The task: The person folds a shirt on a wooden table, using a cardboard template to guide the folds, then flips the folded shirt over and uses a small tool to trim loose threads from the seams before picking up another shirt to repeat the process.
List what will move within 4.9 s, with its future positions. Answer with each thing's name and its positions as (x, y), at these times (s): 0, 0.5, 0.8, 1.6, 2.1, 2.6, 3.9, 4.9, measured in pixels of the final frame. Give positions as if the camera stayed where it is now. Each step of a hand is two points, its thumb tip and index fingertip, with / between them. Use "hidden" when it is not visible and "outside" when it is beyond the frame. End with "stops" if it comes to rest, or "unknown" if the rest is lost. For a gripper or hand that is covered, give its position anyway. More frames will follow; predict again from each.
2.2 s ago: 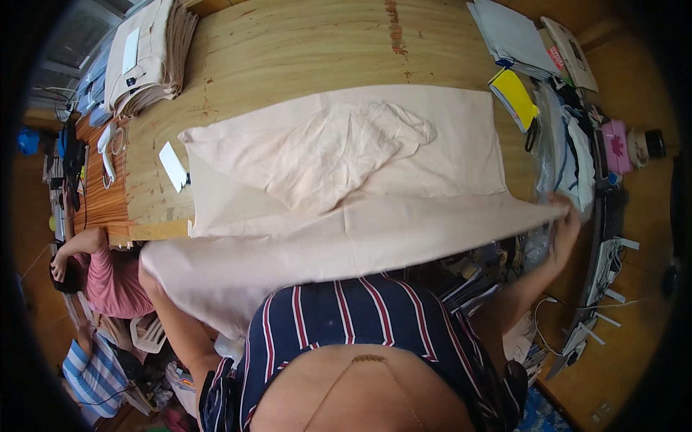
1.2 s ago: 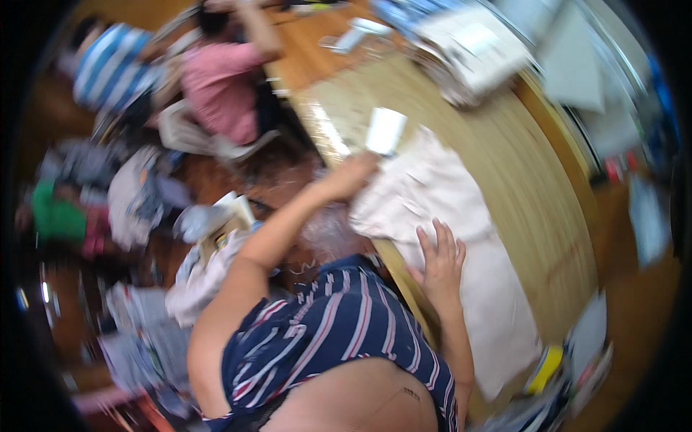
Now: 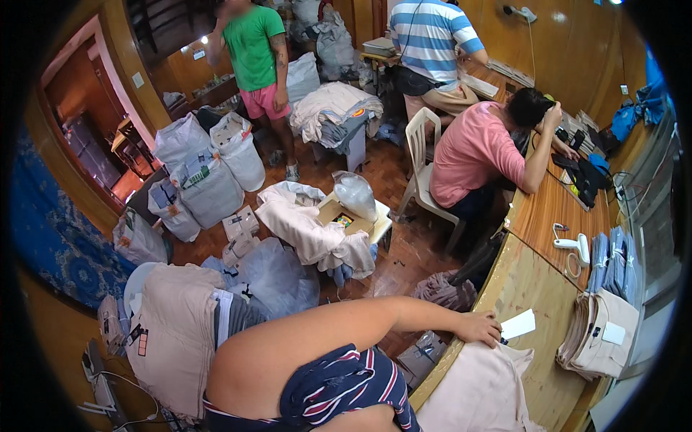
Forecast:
pale pink shirt with hang tag: (476, 397) (476, 397) (476, 397) (476, 397) (469, 411) (475, 408) outside outside
right hand: outside outside outside outside outside (551, 429)/(548, 424) outside outside

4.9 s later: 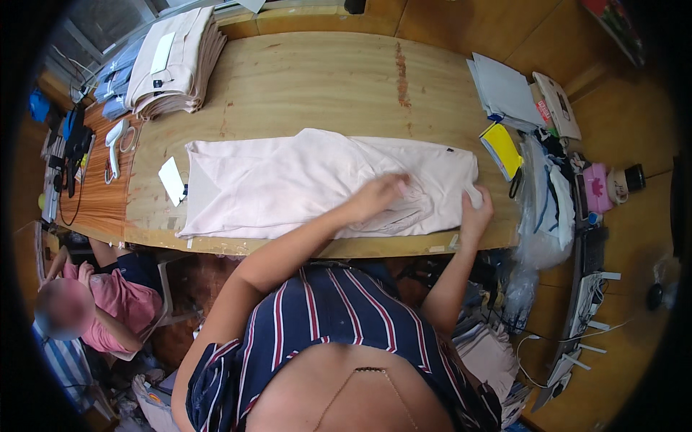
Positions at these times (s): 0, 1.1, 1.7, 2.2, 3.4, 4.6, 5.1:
pale pink shirt with hang tag: (324, 184) (287, 190) (281, 183) (325, 196) (326, 194) (332, 173) (330, 177)
left hand: (399, 192)/(405, 176) (407, 232)/(408, 206) (417, 182)/(412, 169) (261, 229)/(258, 225) (280, 145)/(267, 145) (315, 250)/(319, 227) (333, 267)/(336, 237)
right hand: (461, 197)/(469, 189) (372, 168)/(362, 147) (429, 151)/(413, 138) (298, 134)/(302, 128) (351, 122)/(358, 123) (401, 204)/(388, 195) (389, 178)/(381, 174)

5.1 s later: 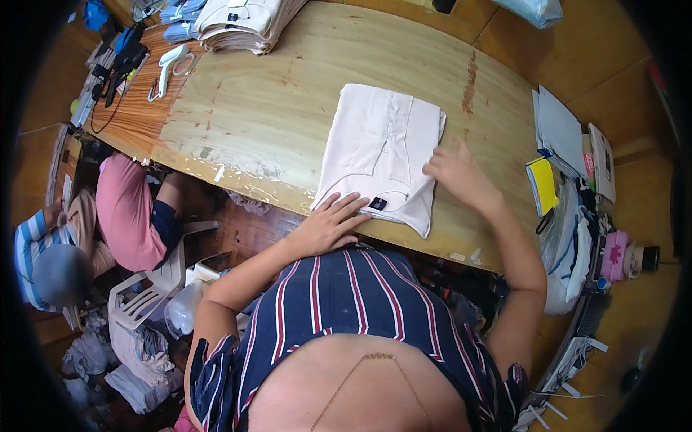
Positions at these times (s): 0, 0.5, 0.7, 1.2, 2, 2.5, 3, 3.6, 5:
pale pink shirt with hang tag: (381, 153) (384, 155) (381, 157) (336, 90) outside outside stops
pale pink shirt with hang tag: hidden hidden hidden hidden hidden (418, 410) (418, 410) (422, 410) (328, 382)
left hand: (355, 241)/(369, 213) (336, 194)/(310, 176) (336, 192)/(320, 186) (278, 124)/(275, 110) outside outside (472, 145)/(495, 127) (446, 316)/(472, 321) (116, 145)/(115, 127)
right hand: (436, 173)/(429, 167) (430, 186)/(445, 170) (423, 194)/(433, 179) (371, 130)/(374, 115) (266, 3)/outside (407, 357)/(416, 359) (331, 410)/(330, 402) outside (567, 364)/(568, 363)

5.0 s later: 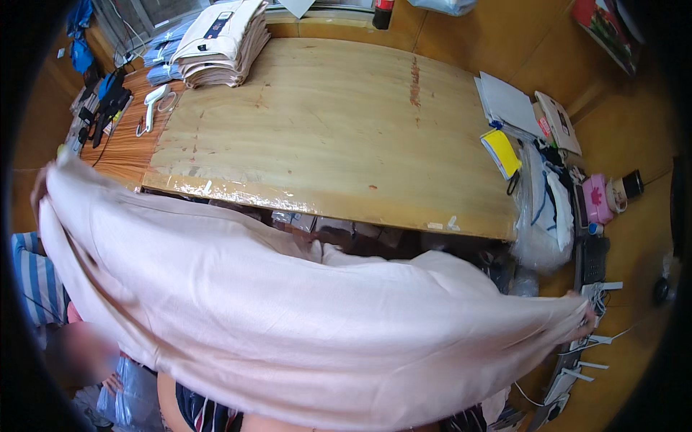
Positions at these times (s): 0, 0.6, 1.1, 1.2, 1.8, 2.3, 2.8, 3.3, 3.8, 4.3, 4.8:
pale pink shirt with hang tag: (314, 324) (367, 131) (355, 145) (355, 145) (355, 145) (355, 145) (355, 145) (355, 145) (355, 145) (346, 137) (339, 137)
black thread snips: hidden hidden hidden hidden hidden (351, 161) (357, 149) (329, 158) (366, 144) (321, 153) (312, 157)
left hand: (137, 117)/(138, 103) (288, 115)/(283, 96) (275, 125)/(276, 113) (293, 135)/(298, 128) (323, 158)/(322, 156) (316, 154)/(316, 153) (308, 152)/(307, 148) (307, 146)/(306, 148) (253, 204)/(252, 203) (291, 155)/(291, 150) (290, 152)/(289, 148)
right hand: (581, 302)/(582, 303) (453, 157)/(466, 140) (524, 204)/(532, 206) (525, 206)/(531, 206) (531, 203)/(534, 208) (350, 163)/(355, 156) (347, 152)/(354, 148) (324, 163)/(331, 155) (358, 147)/(363, 142) (317, 159)/(323, 151) (309, 163)/(313, 156)

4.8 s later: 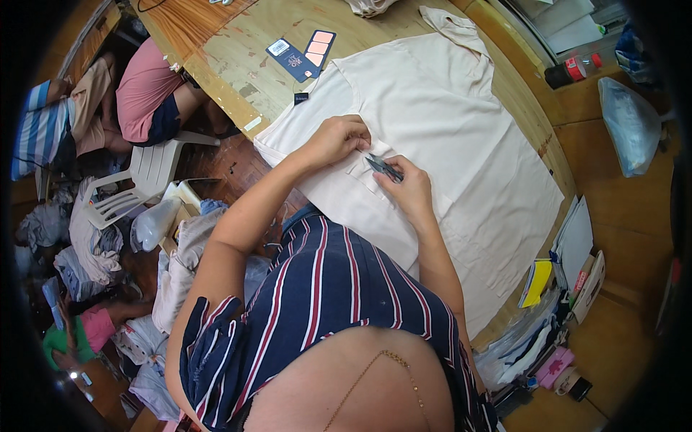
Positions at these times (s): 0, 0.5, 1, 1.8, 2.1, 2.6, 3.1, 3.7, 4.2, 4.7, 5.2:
pale pink shirt with hang tag: (427, 167) (350, 144) stops
black thread snips: (385, 168) (422, 174) (409, 146) (411, 142) (412, 143) (411, 143) (409, 145) (409, 145) (412, 141) (411, 143) (402, 146)
left hand: (365, 146)/(366, 140) (299, 175)/(297, 173) (332, 195)/(333, 182) (340, 215)/(339, 200) (362, 209)/(355, 188) (361, 209)/(357, 164) (358, 210)/(356, 155) (356, 211)/(361, 146) (354, 209)/(362, 145) (354, 208)/(370, 143) (354, 204)/(374, 140)
right hand: (377, 175)/(386, 167) (413, 174)/(420, 165) (401, 147)/(410, 138) (404, 142)/(411, 137) (406, 142)/(412, 135) (406, 141)/(411, 134) (403, 142)/(410, 136) (403, 144)/(410, 139) (407, 140)/(413, 133) (404, 139)/(412, 133) (391, 144)/(406, 137)

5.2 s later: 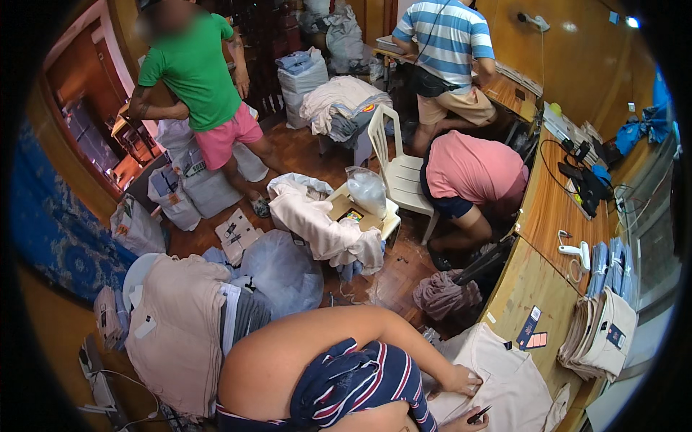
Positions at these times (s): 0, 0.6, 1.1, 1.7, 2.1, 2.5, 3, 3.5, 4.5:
pale pink shirt with hang tag: (500, 387) (500, 387) outside outside outside outside outside outside (457, 429)
black thread snips: (478, 415) (463, 410) (476, 413) outside outside outside outside outside (465, 385)
left hand: (423, 394)/(475, 395) (468, 388)/(473, 385) (466, 378)/(484, 380) (497, 376)/(502, 381) (486, 375)/(491, 379) (473, 368)/(479, 369) (481, 376)/(484, 383) (476, 376)/(479, 380) (461, 373)/(462, 372)
right hand: (481, 408)/(484, 414) (460, 412)/(464, 412) (471, 407)/(474, 412) outside outside outside outside outside (454, 386)/(471, 389)

